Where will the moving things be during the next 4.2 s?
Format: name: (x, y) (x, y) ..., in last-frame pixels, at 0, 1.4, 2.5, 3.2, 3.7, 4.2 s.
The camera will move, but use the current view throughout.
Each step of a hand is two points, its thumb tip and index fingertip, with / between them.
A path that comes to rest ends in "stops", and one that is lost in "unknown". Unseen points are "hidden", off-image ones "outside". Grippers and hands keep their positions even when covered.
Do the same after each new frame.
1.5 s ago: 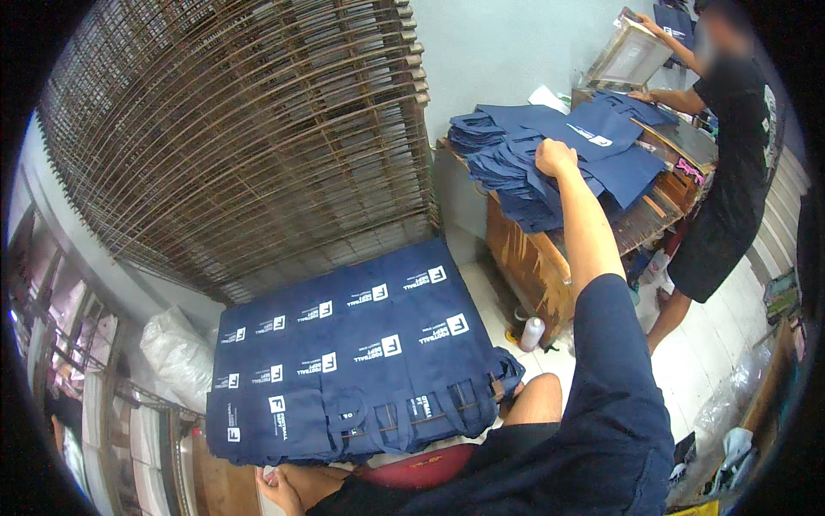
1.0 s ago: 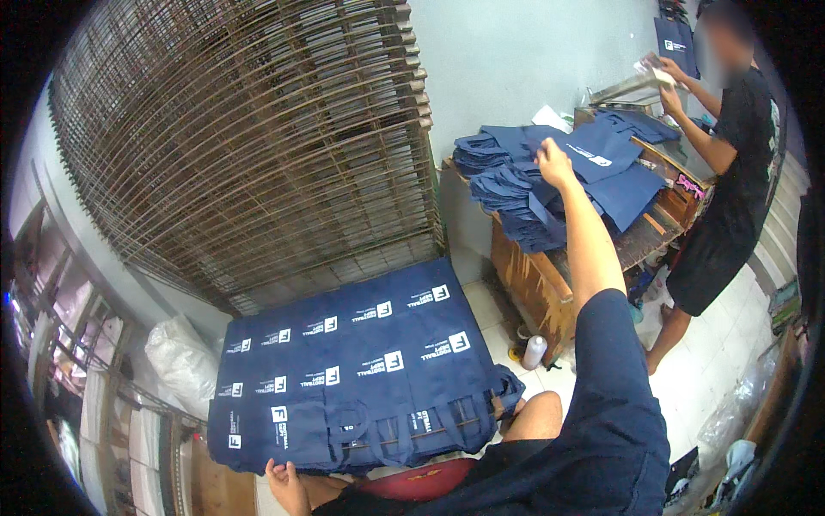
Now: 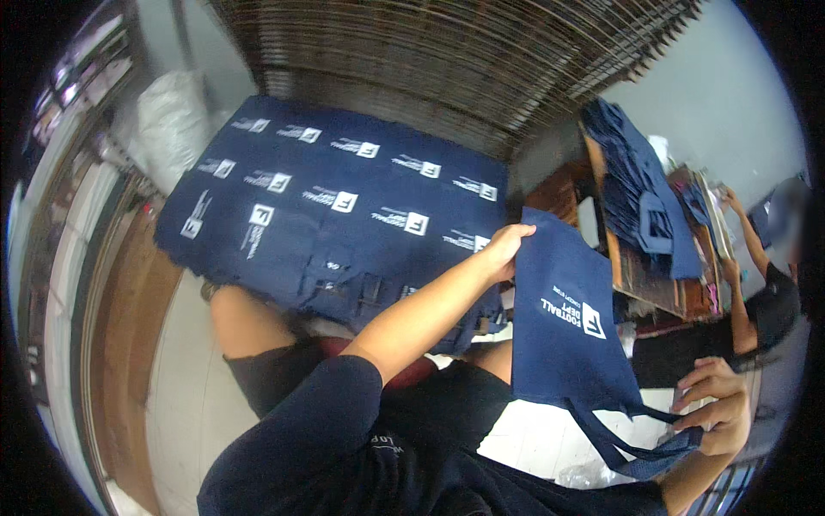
navy printed tote bag: (567, 316) (338, 259) stops
navy printed tote bag: hidden hidden (682, 217) (683, 221) (713, 194) (618, 326)
left hand: (534, 224)/(550, 234) (288, 278)/(266, 276) (268, 270)/(238, 268) (265, 281)/(237, 266) (401, 288)/(393, 267) (496, 262)/(532, 275)
right hand: (687, 449)/(680, 429) (452, 278)/(447, 261) (478, 271)/(486, 259) (667, 221)/(667, 213) (766, 214)/(772, 208) (692, 387)/(708, 326)

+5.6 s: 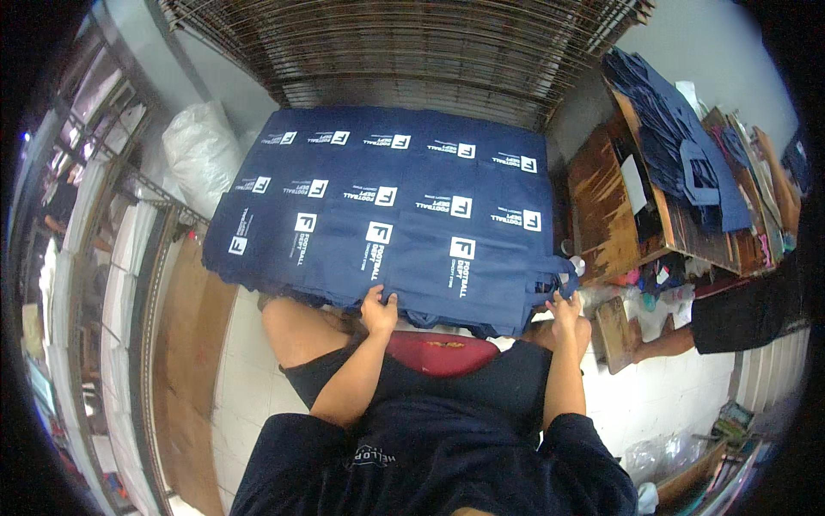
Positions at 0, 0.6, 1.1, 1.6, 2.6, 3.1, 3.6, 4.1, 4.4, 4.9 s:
navy printed tote bag: (464, 271) (463, 270) (377, 257) stops
wire drying rack shelf: hidden (405, 26) (405, 26) outside (385, 202) (378, 211) stops
navy printed tote bag: hidden hidden hidden (752, 161) (740, 154) (741, 169) (550, 45) (212, 157) (211, 139) (273, 147)
left hand: (394, 296)/(381, 288) (391, 297)/(375, 286) (466, 25)/outside (472, 2)/outside (443, 322)/(437, 294) (469, 333)/(467, 309) (465, 373)/(476, 348) (447, 351)/(447, 336) (451, 341)/(458, 315) (437, 322)/(448, 294)
right hand: (555, 294)/(568, 287) (555, 294)/(568, 288) (638, 291)/(658, 283) (753, 218)/(744, 216) (748, 166)/(749, 165) (764, 210)/(764, 202) (595, 7)/outside (220, 106)/(198, 109) (251, 143)/(249, 117) (299, 163)/(309, 148)

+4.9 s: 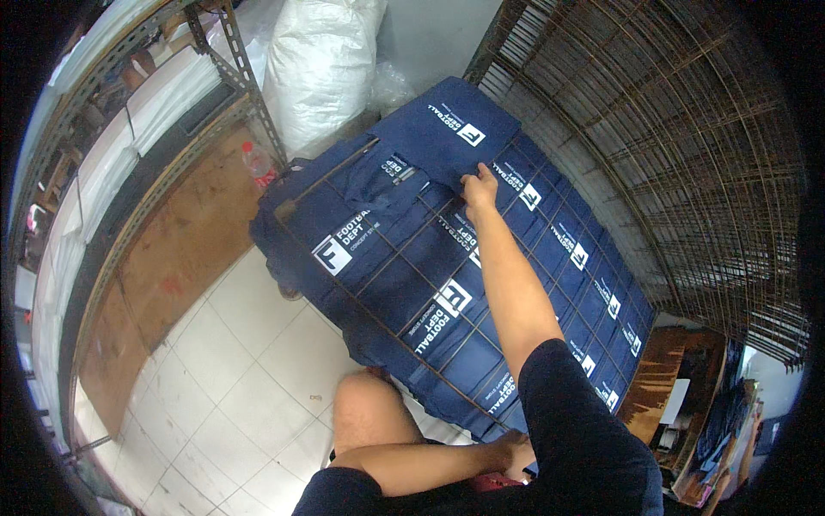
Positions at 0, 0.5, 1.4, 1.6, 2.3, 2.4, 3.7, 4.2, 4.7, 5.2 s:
left hand: (525, 482)/(539, 455) (523, 481)/(540, 460) (516, 478)/(549, 450) (517, 476)/(546, 451) (495, 484)/(501, 458) (488, 487)/(494, 464) (471, 487)/(460, 476) (471, 485)/(457, 472) (469, 482)/(454, 472) (479, 488)/(460, 479)
right hand: (462, 179)/(480, 165) (465, 174)/(486, 161) (463, 170)/(483, 162) (463, 167)/(482, 162) (627, 336)/(645, 312) (656, 378)/(674, 360) (600, 484)/(605, 479) (719, 482)/(719, 477) (723, 434)/(726, 433) (726, 433)/(729, 429)

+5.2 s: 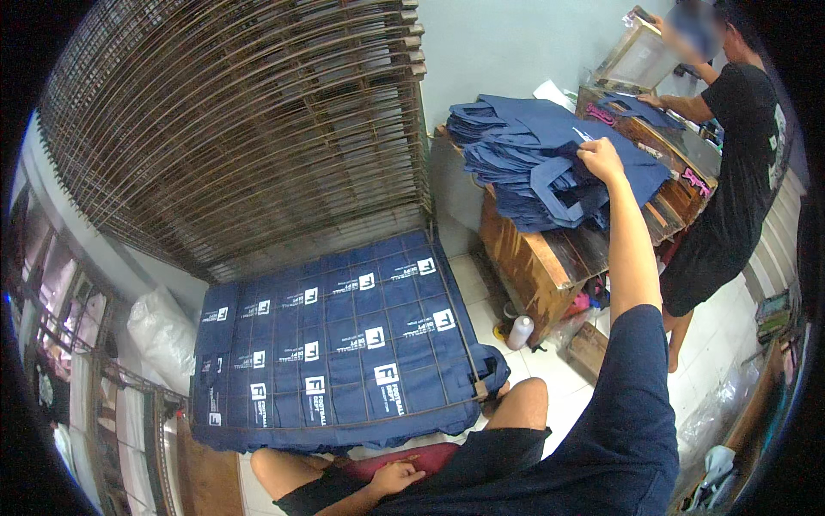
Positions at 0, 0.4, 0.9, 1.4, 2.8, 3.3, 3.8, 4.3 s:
navy printed tote bag: (599, 148) (581, 160) (427, 383) (235, 373) (238, 323) (244, 316) stops
left hand: (425, 474)/(414, 479) (457, 436)/(463, 435) (449, 413)/(455, 390) (280, 398)/(261, 360) (259, 383)/(241, 371) (271, 382)/(256, 370) (282, 389)/(269, 376) (338, 409)/(329, 396)
right hand: (581, 152)/(582, 145) (654, 151)/(652, 142) (558, 401)/(567, 340) (356, 370)/(344, 331) (280, 332)/(286, 309) (287, 333)/(293, 317) (366, 284)/(371, 261) (626, 203)/(634, 208)

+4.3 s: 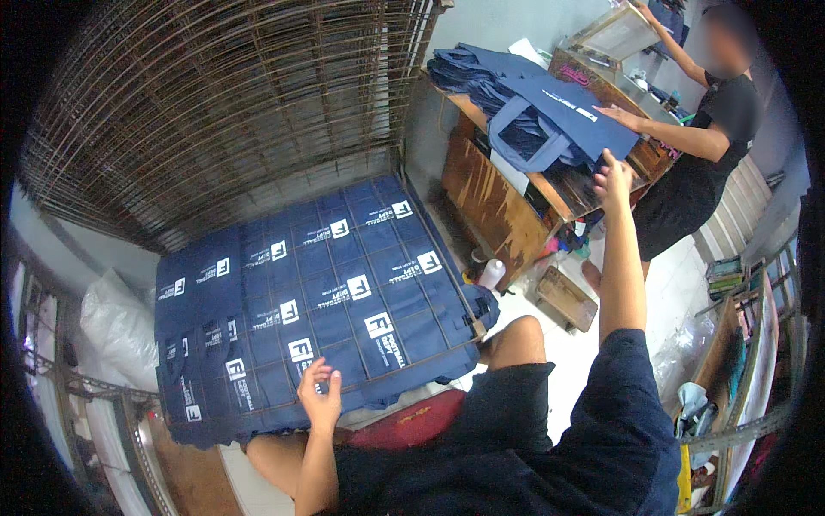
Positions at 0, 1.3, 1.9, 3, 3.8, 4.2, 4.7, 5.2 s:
navy printed tote bag: (574, 114) (409, 283) (299, 293) (288, 250) (279, 252) (277, 254) (273, 255) (270, 259)
left hand: (341, 370)/(329, 356) (322, 333)/(318, 310) (264, 337)/(247, 310) (311, 362)/(298, 345) (310, 359)/(297, 341) (312, 358)/(299, 341) (318, 358)/(306, 342) (319, 360)/(308, 343)
right hand: (620, 153)/(625, 158) (442, 271)/(422, 231) (366, 307)/(362, 274) (330, 265)/(331, 240) (324, 265)/(327, 242) (323, 264)/(327, 242) (324, 269)/(327, 251) (321, 268)/(329, 253)

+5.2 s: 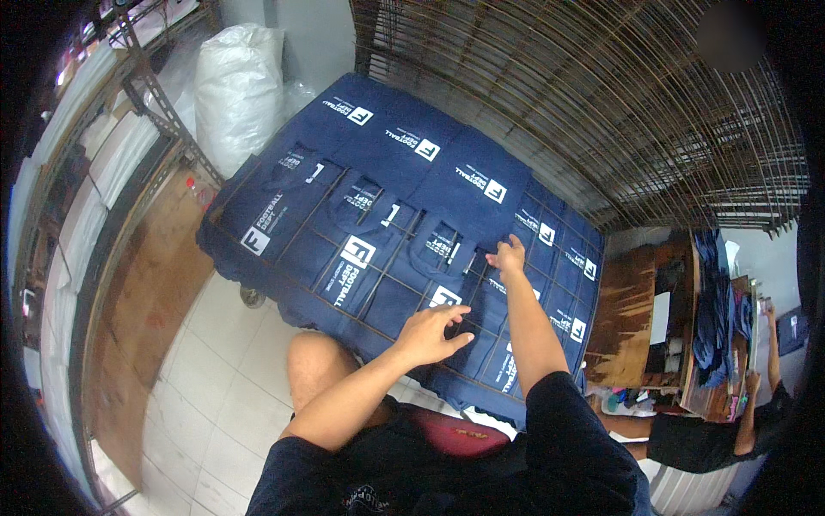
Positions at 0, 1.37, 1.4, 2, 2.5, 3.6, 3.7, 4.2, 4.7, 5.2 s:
navy printed tote bag: hidden hidden hidden (770, 371) (770, 371) (749, 377) (737, 380) (673, 398) (607, 330) (545, 235)
left hand: (471, 336)/(467, 309) (459, 446)/(449, 438) (458, 444)/(447, 437) (451, 437)/(439, 427) (448, 435)/(435, 428) (677, 349)/(659, 359) (700, 363)/(685, 371) (617, 415)/(615, 402) (552, 358)/(553, 345) (410, 406)/(393, 362)
right hand: (500, 243)/(511, 236) (558, 401)/(572, 392) (560, 400)/(574, 392) (738, 378)/(735, 371) (728, 346)/(735, 342) (694, 423)/(702, 417) (670, 448)/(680, 442) (625, 451)/(630, 430) (589, 380)/(604, 353) (556, 285)/(567, 268)

